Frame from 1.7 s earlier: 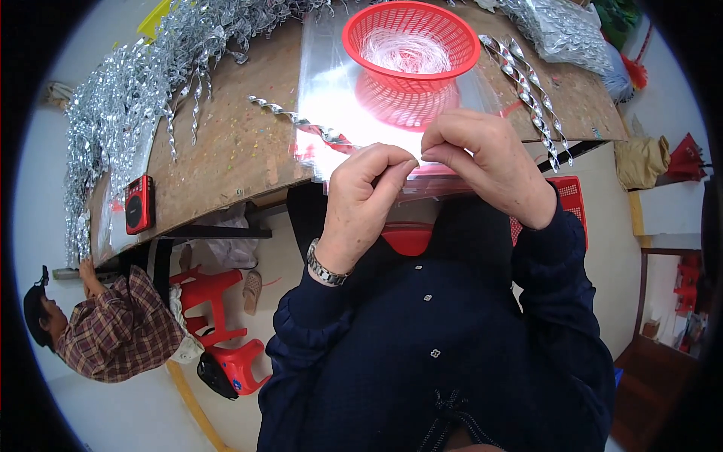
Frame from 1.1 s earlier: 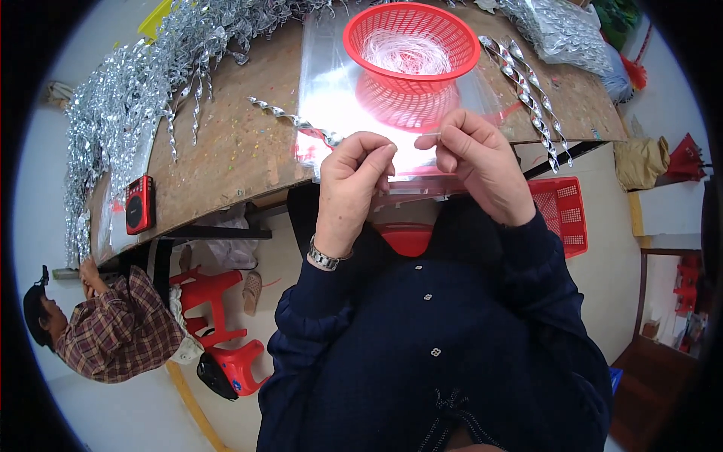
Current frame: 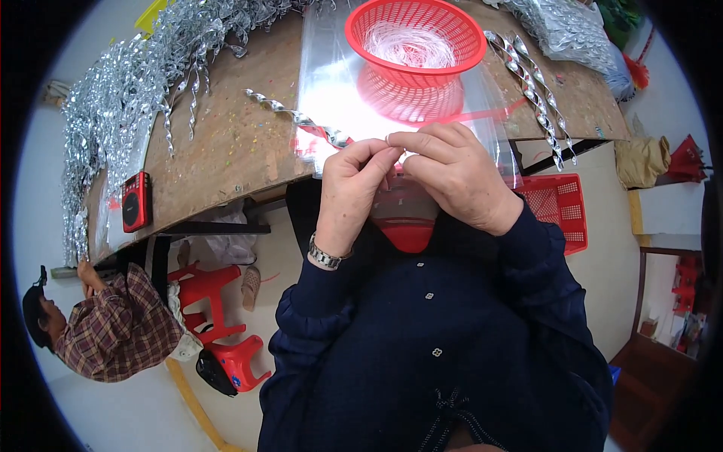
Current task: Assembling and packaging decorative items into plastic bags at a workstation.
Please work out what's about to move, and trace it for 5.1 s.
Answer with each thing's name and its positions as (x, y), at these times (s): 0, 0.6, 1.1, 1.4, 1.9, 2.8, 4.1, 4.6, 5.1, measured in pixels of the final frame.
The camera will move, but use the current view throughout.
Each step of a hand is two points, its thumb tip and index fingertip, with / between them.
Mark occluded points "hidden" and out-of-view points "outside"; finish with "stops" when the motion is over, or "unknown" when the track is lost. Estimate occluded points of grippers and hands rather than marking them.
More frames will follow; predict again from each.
right hand: (411, 176)/(412, 164) (419, 153)/(420, 148) (414, 144)/(411, 140) (410, 145)/(407, 141) (422, 148)/(418, 140) (414, 150)/(413, 145) (415, 145)/(414, 143) (415, 142)/(404, 140) (418, 135)/(413, 136)

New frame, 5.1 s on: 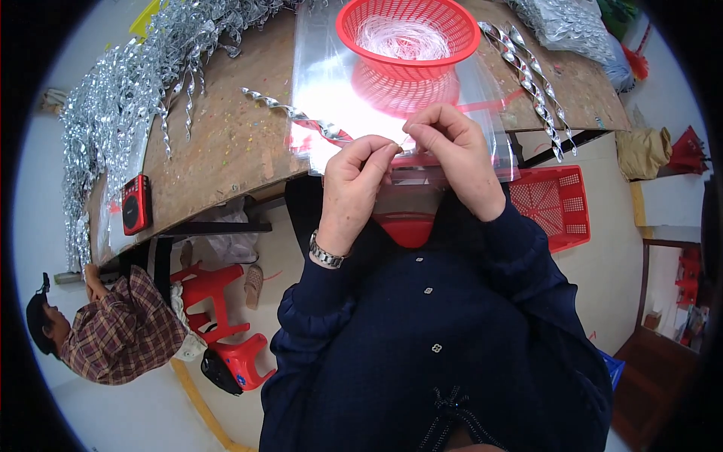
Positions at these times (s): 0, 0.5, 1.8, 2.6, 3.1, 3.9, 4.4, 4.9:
silver twisted foil spiral: (325, 129) (315, 125) (302, 127) (327, 136) (361, 168) (583, 126) (546, 92) (543, 86)
thin white string: (404, 140) (432, 117) (410, 130) (383, 173) (455, 229) (565, 69) hidden hidden
left hand: (390, 148)/(397, 148) (366, 150)/(370, 155) (347, 157)/(346, 159) (374, 178)/(374, 177) (451, 249)/(457, 239) (472, 254)/(486, 241) (426, 217)/(436, 206) (295, 136)/(294, 120)
right hand: (413, 129)/(408, 129) (507, 78)/(502, 87) (485, 81)/(482, 88) (382, 132)/(362, 103) (357, 169)/(331, 150) (575, 117)/(566, 94) (537, 58)/(537, 57) (543, 64)/(546, 60)

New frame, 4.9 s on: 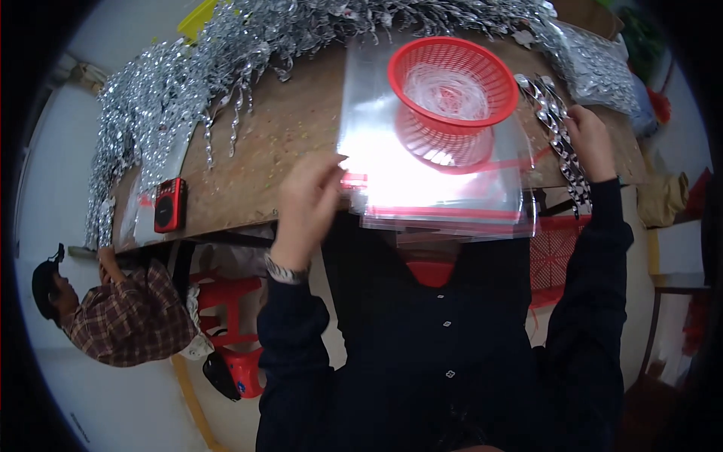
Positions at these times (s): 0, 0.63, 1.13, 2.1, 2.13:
silver twisted foil spiral: (565, 141) (559, 127) stops
silver twisted foil spiral: (239, 104) (240, 95) (254, 135) (420, 211) (421, 212)
left hand: (337, 175)/(338, 160) (238, 127)/(228, 129) (245, 195)/(247, 203) (349, 264)/(350, 249) (355, 265)/(357, 247)
right hand: (567, 117)/(570, 113) (550, 192)/(548, 181) (477, 220)/(473, 206) (483, 165)/(477, 162) (482, 167)/(476, 163)

